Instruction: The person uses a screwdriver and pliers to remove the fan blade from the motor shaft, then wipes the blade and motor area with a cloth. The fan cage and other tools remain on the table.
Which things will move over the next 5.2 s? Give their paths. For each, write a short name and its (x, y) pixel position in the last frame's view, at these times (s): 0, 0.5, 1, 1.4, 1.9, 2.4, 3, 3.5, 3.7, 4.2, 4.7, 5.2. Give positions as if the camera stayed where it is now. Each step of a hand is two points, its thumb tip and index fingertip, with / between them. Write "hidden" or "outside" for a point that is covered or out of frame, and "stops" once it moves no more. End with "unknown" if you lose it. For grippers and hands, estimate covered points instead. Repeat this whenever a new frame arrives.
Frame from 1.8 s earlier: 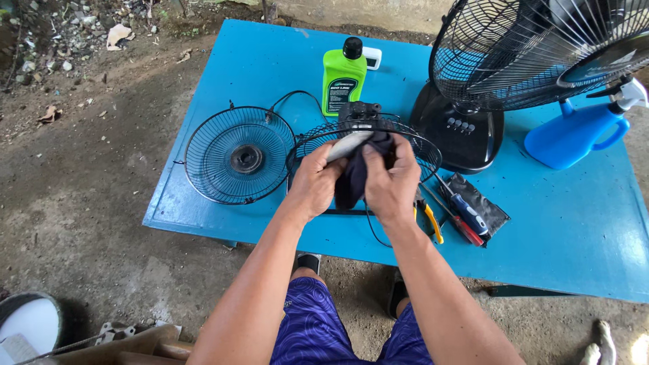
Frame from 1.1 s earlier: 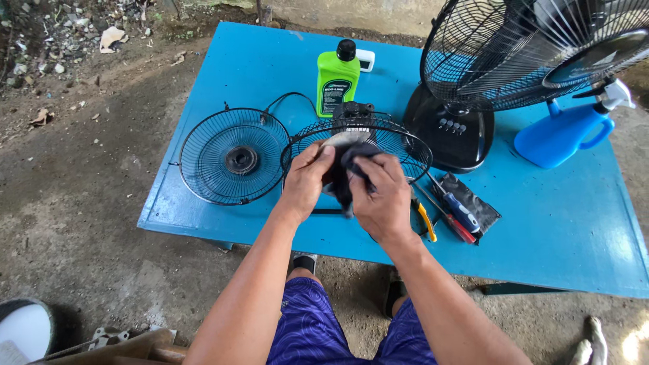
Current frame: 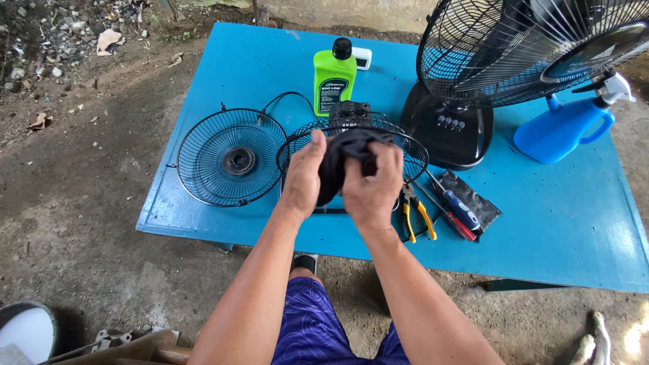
small black fan with silver blades: (351, 134) (352, 139) (350, 149) (352, 152) (353, 151) (351, 151) (355, 153) (359, 145) (363, 136) (381, 144) (369, 160) (368, 156)
dark navy cloth: (347, 157) (361, 171) (395, 183) (372, 202) (365, 197) (379, 199) (451, 194) (425, 181) (432, 180) (432, 204) (400, 242) (400, 236)
left hand: (313, 137)/(344, 144) (325, 144)/(333, 147) (320, 160)/(321, 162) (315, 167)/(284, 164) (309, 171)/(298, 173) (315, 176)/(285, 167) (299, 167)/(277, 164) (282, 139)/(290, 137) (293, 121)/(298, 119) (326, 99)/(329, 104) (354, 94)/(353, 95) (357, 97)/(351, 99)
right hand: (352, 153)/(369, 142) (375, 166)/(386, 157) (406, 183)/(417, 172) (385, 199)/(385, 183) (368, 189)/(372, 174) (391, 192)/(390, 171) (483, 182)/(482, 171) (452, 152)/(443, 147) (462, 141)/(452, 142) (446, 175)/(444, 164) (416, 207)/(407, 209) (406, 202)/(400, 204)

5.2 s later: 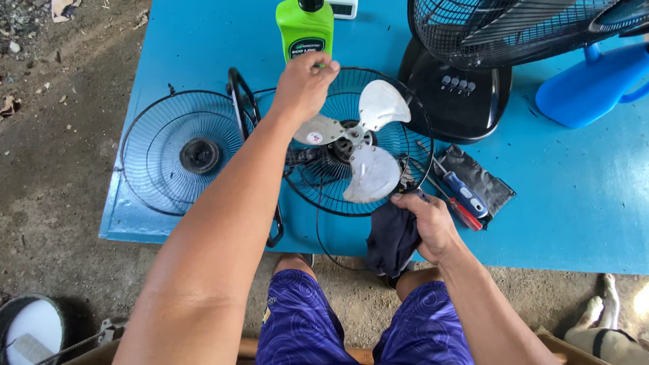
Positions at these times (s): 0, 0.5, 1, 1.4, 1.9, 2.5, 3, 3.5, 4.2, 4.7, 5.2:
dark navy cloth: (391, 237) (399, 232) (442, 162) (324, 160) (326, 166) (320, 166) (320, 164) (319, 161) (332, 186) (304, 165) (322, 180)
left hand: (335, 67)/(330, 69) (285, 106)/(267, 78) (270, 131)/(245, 95) (295, 172)/(290, 137) (281, 153)/(250, 123) (290, 165)/(282, 170) (289, 165)/(279, 165) (290, 161)/(278, 167) (288, 158)/(279, 162) stops
right hand: (399, 198)/(392, 198) (400, 197)/(397, 201) (457, 151)/(463, 113) (323, 185)/(318, 156) (319, 186)/(323, 173) (314, 184)/(314, 175) (314, 180)/(318, 170) (313, 177)/(318, 169) (347, 201)/(351, 199) (308, 170)/(314, 167) (324, 194)/(336, 191)

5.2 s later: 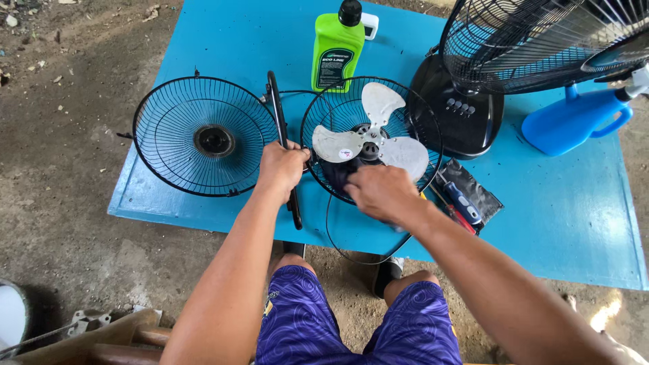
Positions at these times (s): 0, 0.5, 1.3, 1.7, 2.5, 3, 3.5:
dark navy cloth: (345, 175) (335, 176) (353, 188) (404, 179) (372, 194) (423, 158) (444, 129)
right hand: (348, 187)/(356, 187) (313, 152)/(317, 146) (337, 178)/(334, 173) (399, 176)/(397, 175) (367, 188)/(368, 189) (430, 121)/(432, 130) (480, 136)/(478, 110)

